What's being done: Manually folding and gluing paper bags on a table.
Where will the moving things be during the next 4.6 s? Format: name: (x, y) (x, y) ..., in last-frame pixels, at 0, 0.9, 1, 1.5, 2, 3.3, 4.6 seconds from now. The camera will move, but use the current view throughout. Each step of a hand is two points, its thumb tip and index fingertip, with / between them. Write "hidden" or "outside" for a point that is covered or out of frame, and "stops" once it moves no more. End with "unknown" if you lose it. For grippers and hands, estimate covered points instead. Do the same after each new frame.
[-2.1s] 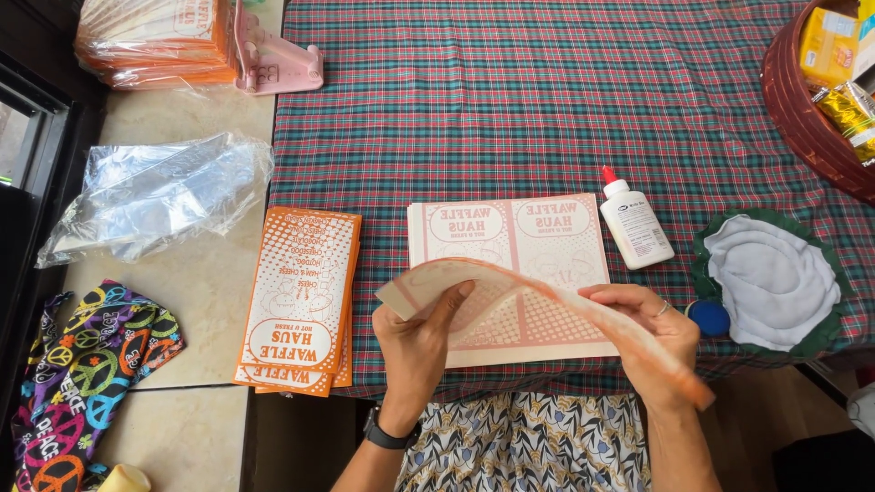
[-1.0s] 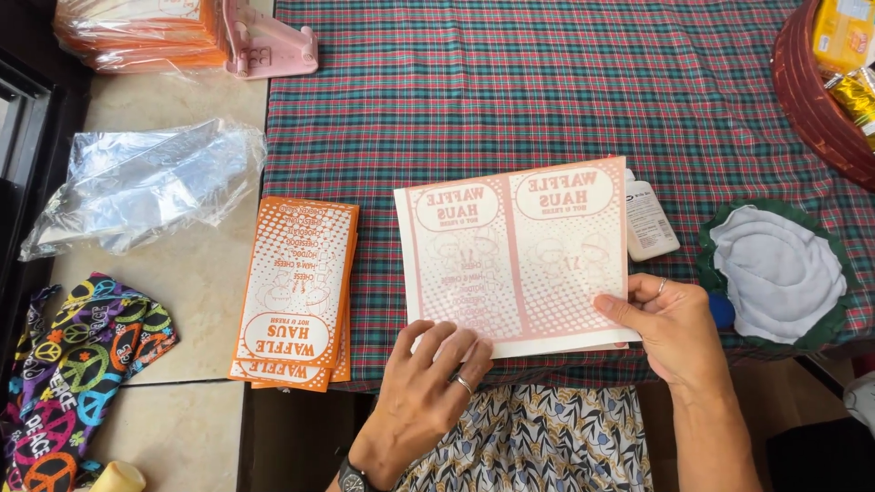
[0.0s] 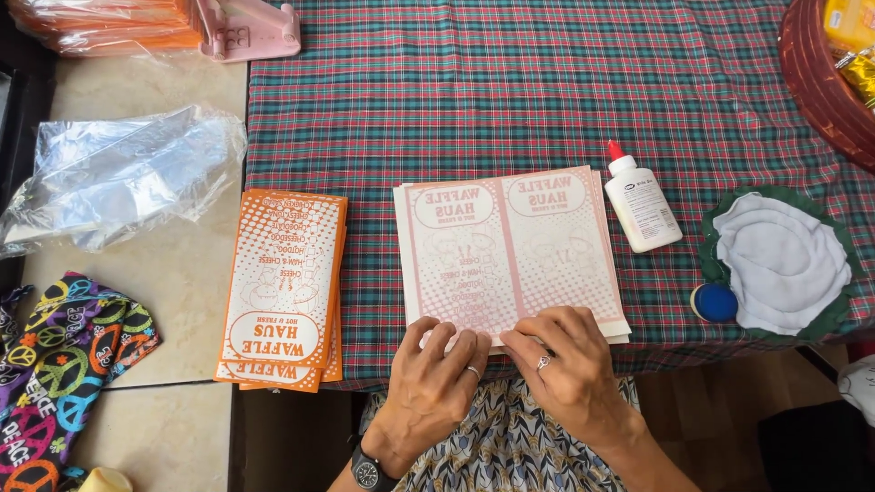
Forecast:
left hand: (475, 342)/(484, 333) (426, 359)/(423, 343) (430, 358)/(422, 348) (428, 353)/(427, 348) (430, 339)/(424, 349) (427, 329)/(412, 342) (499, 382)/(491, 337)

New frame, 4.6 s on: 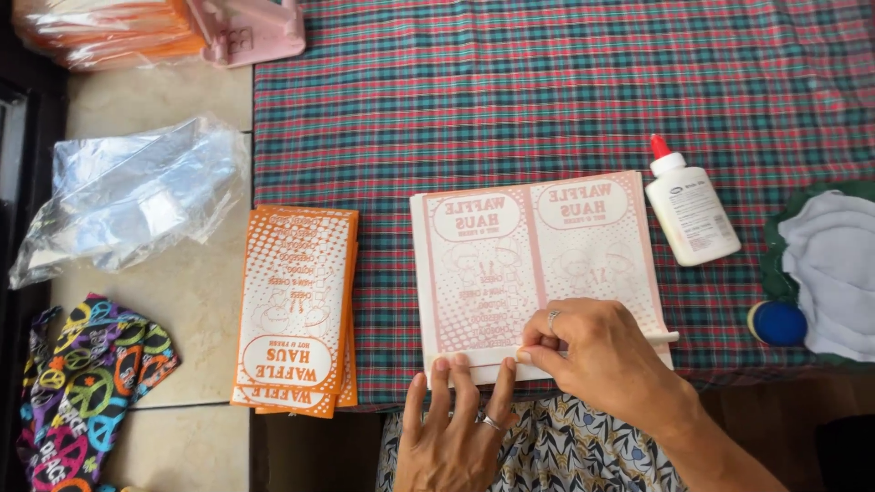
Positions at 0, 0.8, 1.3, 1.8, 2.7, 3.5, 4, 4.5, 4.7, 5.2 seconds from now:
round blue cap: (778, 324) (778, 324) (778, 324) (778, 324) (778, 324) (779, 322) (636, 348) (677, 346) (599, 356) (521, 364)
left hand: (519, 410)/(510, 362) (554, 433)/(541, 355) (541, 437)/(546, 349) (546, 437)/(566, 350) (517, 400)/(571, 347) (517, 398)/(570, 347) (522, 388)/(568, 346) (503, 388)/(567, 348) (512, 392)/(567, 345) (516, 405)/(487, 358)
right hand: (517, 354)/(531, 351) (565, 351)/(579, 341) (610, 357)/(614, 351) (607, 347)/(627, 349) (636, 344)/(644, 341) (756, 330)/(786, 304) (618, 374)/(619, 349) (653, 364)/(660, 342) (577, 377)/(581, 356) (506, 389)/(519, 343)

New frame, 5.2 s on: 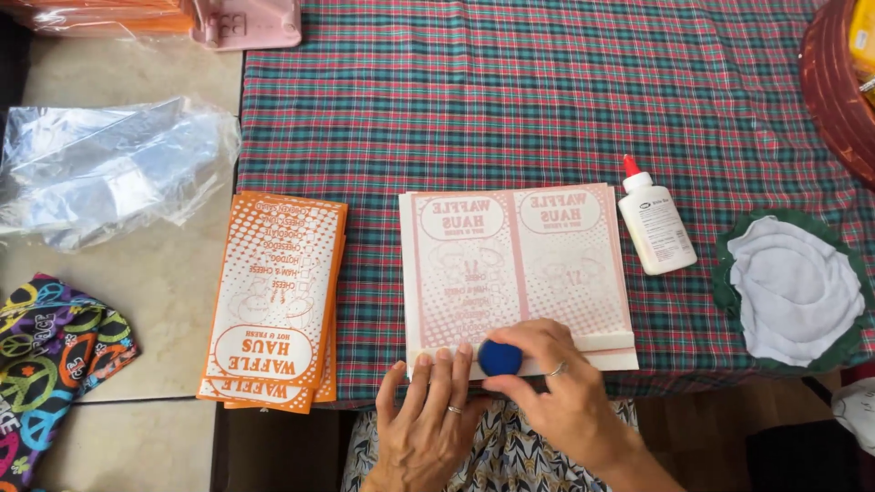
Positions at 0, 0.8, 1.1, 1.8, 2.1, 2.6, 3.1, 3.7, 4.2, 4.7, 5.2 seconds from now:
white and orange Waffle Haus paper sheet: (518, 273) (526, 277) (522, 273) (519, 274) (519, 269) (520, 274) (523, 277) (500, 274) (497, 255) stops
round blue cap: (499, 358) (522, 370) (407, 350) (497, 364) (443, 348) (362, 322) stops
left hand: (493, 398)/(466, 352) (537, 391)/(515, 365) (421, 368)/(400, 346) (510, 387)/(497, 364) (389, 340)/(383, 310) (424, 370)/(413, 364) (435, 368)/(417, 383) (477, 399)/(495, 377) (534, 364)/(538, 349) (551, 349)/(546, 355) (566, 342)/(546, 347)
right hand: (483, 382)/(499, 337) (538, 372)/(528, 354) (528, 369)/(525, 352) (528, 369)/(519, 351) (524, 366)/(520, 350) (522, 367)/(518, 349) (469, 358)/(477, 352) (556, 355)/(555, 347) (590, 360)/(595, 349) (574, 357)/(580, 352) (593, 352)/(594, 353)

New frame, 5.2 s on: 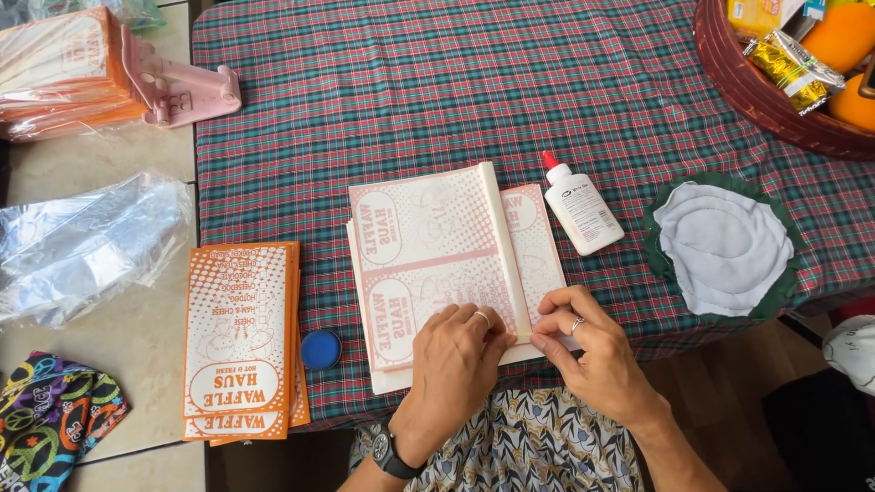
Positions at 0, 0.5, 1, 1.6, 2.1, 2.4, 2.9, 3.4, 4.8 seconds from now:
left hand: (513, 332)/(494, 340) (509, 331)/(490, 341) (508, 330)/(491, 337) (517, 373)/(488, 330) (409, 359)/(391, 362) (398, 354)/(383, 366) (393, 352)/(380, 364) (390, 353)/(379, 361) (343, 360)/(316, 332)
right hand: (534, 337)/(537, 337) (529, 333)/(536, 336) (526, 333)/(537, 332) (541, 362)/(524, 350) (501, 386)/(493, 351) (501, 384)/(492, 351) (502, 379)/(490, 352) (500, 371)/(486, 347) (494, 378)/(478, 350)

